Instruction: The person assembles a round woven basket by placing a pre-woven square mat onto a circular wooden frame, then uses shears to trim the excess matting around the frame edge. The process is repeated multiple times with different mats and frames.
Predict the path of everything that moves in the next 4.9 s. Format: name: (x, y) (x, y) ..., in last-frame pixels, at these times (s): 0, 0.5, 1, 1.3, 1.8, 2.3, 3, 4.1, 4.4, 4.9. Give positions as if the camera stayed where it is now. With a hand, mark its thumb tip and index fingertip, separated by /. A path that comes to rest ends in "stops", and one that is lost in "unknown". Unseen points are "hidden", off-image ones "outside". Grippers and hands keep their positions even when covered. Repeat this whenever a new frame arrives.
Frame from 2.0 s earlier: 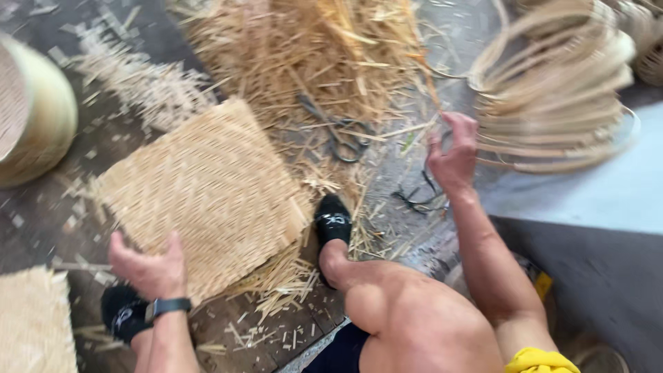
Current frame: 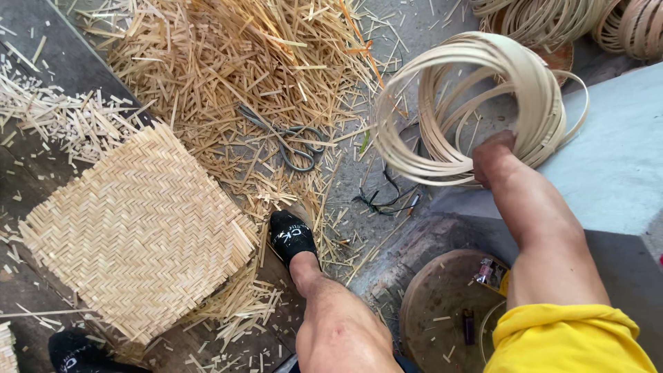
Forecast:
bundle of bamboo hoops: (477, 109) (497, 87) (417, 106) (416, 102) (405, 105) (406, 108) (421, 96) stops
single bamboo hoop: hidden hidden hidden hidden (417, 91) (416, 84) (160, 228) (126, 220) (131, 226) (137, 238)
right hand: (488, 175)/(485, 157) (492, 162)/(486, 149) (385, 138)/(392, 130) (404, 139)/(411, 139) (383, 162)/(385, 153) (383, 148)/(393, 147) (245, 148)/(211, 137) (169, 97)/(182, 115) (202, 118)/(201, 151) (201, 126)/(222, 160)

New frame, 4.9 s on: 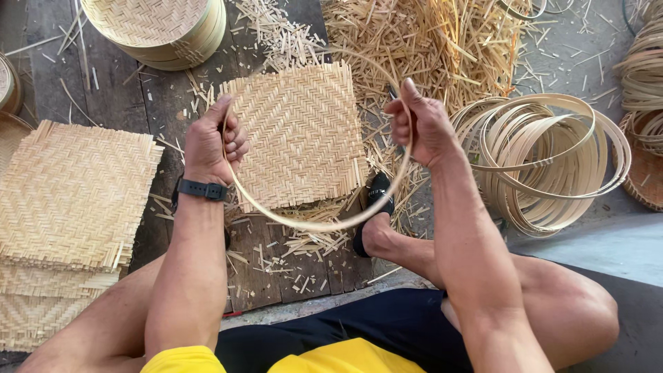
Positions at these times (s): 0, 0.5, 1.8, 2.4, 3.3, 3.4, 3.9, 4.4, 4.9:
single bamboo hoop: (317, 139) (344, 170) (310, 64) (301, 101) (290, 128) (291, 131) (299, 136) stops
left hand: (218, 98)/(222, 126) (288, 113)/(299, 139) (200, 119)/(233, 118) (202, 117)/(221, 129) (231, 139)/(223, 129) (237, 149)/(229, 137) (247, 158)/(237, 149) (248, 156)/(241, 151) (249, 159)/(243, 155)
right hand: (406, 85)/(401, 116) (322, 112)/(364, 107) (419, 82)/(391, 99) (402, 73)/(377, 87) (352, 120)/(355, 109) (351, 124)/(353, 109) (358, 127)/(361, 121) stops

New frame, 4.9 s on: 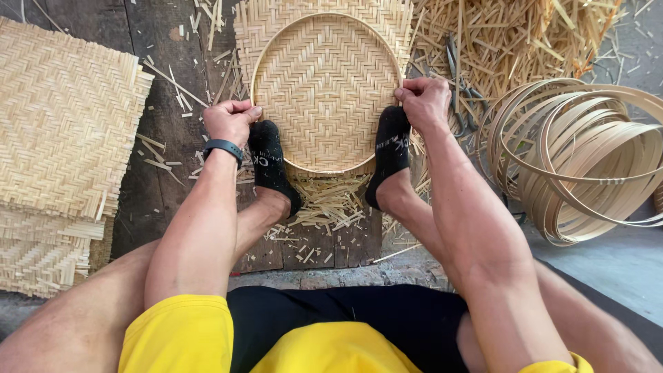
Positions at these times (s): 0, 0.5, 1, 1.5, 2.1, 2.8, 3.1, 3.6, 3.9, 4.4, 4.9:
square woven bamboo mat: (326, 90) (326, 90) (326, 90) (335, 92) (331, 82) (334, 97) (333, 96) (330, 96) (330, 96) (322, 103) (329, 98)
left hand: (261, 106)/(253, 98) (258, 109)/(252, 100) (257, 102)/(242, 88) (325, 13)/(315, 28) (324, 20)/(322, 22) (323, 32)/(322, 40) (296, 17)/(284, 27) (248, 23)/(255, 30) (212, 85)/(217, 91) (235, 74)/(250, 85) (228, 73)/(263, 79)
right hand: (398, 91)/(405, 83) (399, 86)/(404, 83) (358, 107)/(394, 56) (320, 180)/(308, 130) (332, 48)/(341, 12) (378, 48)/(367, 54) (380, 43)/(377, 72) (402, 38)/(405, 42) (488, 74)/(516, 87) (397, 83)/(388, 93) (431, 78)/(399, 85)

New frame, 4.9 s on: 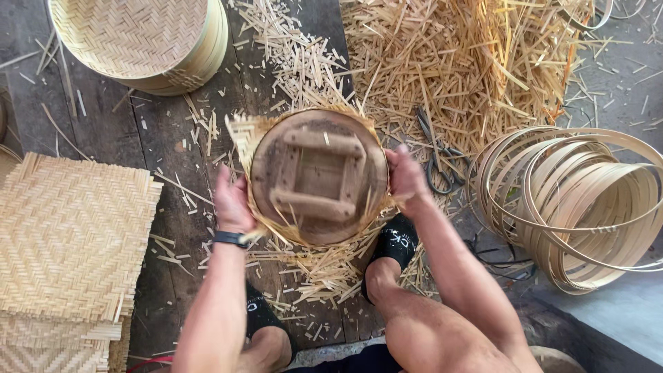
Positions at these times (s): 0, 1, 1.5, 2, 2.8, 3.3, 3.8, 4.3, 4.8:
square woven bamboo mat: (316, 176) (322, 196) (321, 187) (321, 187) (320, 188) (322, 192) (318, 197) stops
single bamboo hoop: (319, 177) (322, 198) (321, 191) (321, 190) (320, 191) (322, 193) (318, 198) stops
round wooden mold with square handle: (318, 176) (322, 198) (322, 192) (322, 191) (321, 192) (321, 194) (319, 198) stops
metal shears: (436, 152) (436, 152) (438, 157) (434, 167) (395, 182) (409, 176) (398, 167) (388, 165) (380, 163)
left hand: (224, 170)/(256, 168) (309, 208)/(294, 177) (360, 198)/(329, 160) (359, 200)/(334, 162) (357, 201)/(336, 160) (353, 219)/(348, 170) (338, 234)/(356, 190) (357, 203)/(318, 179) (351, 223)/(330, 180)
right hand: (405, 146)/(379, 154) (335, 196)/(334, 165) (421, 186)/(448, 171) (429, 194)/(449, 175) (405, 197)/(419, 192) (410, 179)/(425, 181) (404, 179)/(423, 170) (394, 181)/(412, 159) (403, 170)/(404, 150)

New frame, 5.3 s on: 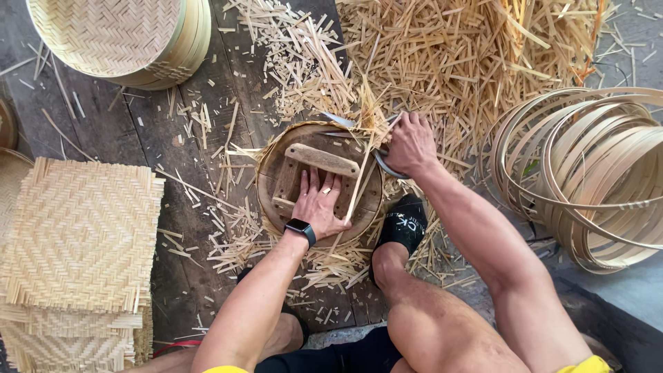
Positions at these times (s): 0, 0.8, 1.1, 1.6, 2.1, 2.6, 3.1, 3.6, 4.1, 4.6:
metal shears: (368, 136) (385, 147) (384, 148) (400, 155) (398, 153) (398, 154) (397, 152) (403, 132) (399, 132) (429, 99)
left hand: (348, 224)/(336, 172) (354, 192)/(310, 156) (352, 209)/(324, 158) (339, 229)/(344, 174) (345, 207)/(315, 168) (352, 209)/(325, 168) (345, 226)/(335, 177) (334, 238)/(337, 187) (312, 253)/(337, 207) (310, 250)/(337, 209)
right hand: (385, 149)/(399, 134) (398, 159)/(418, 143) (403, 154)/(410, 155) (408, 156)/(420, 159) (406, 165)/(421, 151) (400, 163)/(414, 150) (403, 155)/(411, 143) (416, 144)/(427, 135) (415, 139)/(424, 141) (426, 114)/(435, 114)

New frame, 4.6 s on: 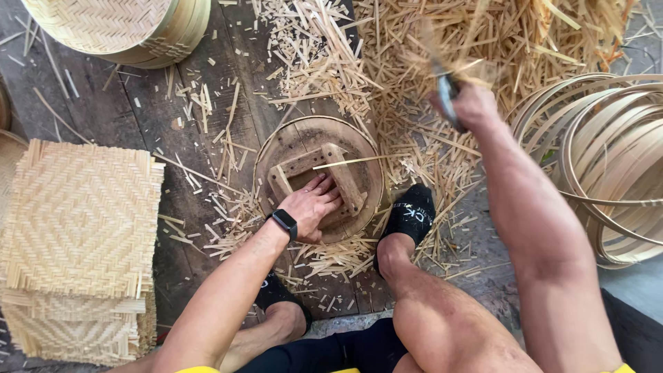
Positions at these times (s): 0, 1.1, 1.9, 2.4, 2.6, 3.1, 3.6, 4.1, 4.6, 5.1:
square woven bamboo mat: hidden hidden hidden hidden hidden hidden hidden hidden (323, 123) (280, 122)
single bamboo hoop: (319, 179) (318, 180) (319, 189) (317, 188) (316, 185) (322, 163) (325, 155) (325, 155) (325, 126) (280, 122)
round wooden mold with square handle: (319, 180) (318, 180) (320, 190) (318, 190) (316, 187) (322, 164) (325, 156) (325, 156) (339, 151) (395, 171)
metal shears: (443, 83) (369, 112) (429, 125) stops
left hand: (314, 238)/(342, 197) (332, 229)/(342, 196) (348, 128)/(339, 124) (340, 126)/(328, 123) (268, 141)/(261, 158) (259, 155)/(257, 157) (309, 219)/(305, 219) (286, 199)/(280, 196) (306, 179)/(277, 166) (220, 126)/(231, 121)
right hand: (438, 99)/(448, 99) (371, 121)/(380, 119) (376, 178)/(382, 178) (377, 179)/(382, 181) (375, 189)/(381, 189) (389, 157)/(388, 151) (388, 168)/(389, 167) (390, 183)/(393, 186) (381, 150)/(359, 143) (465, 163)/(426, 134)

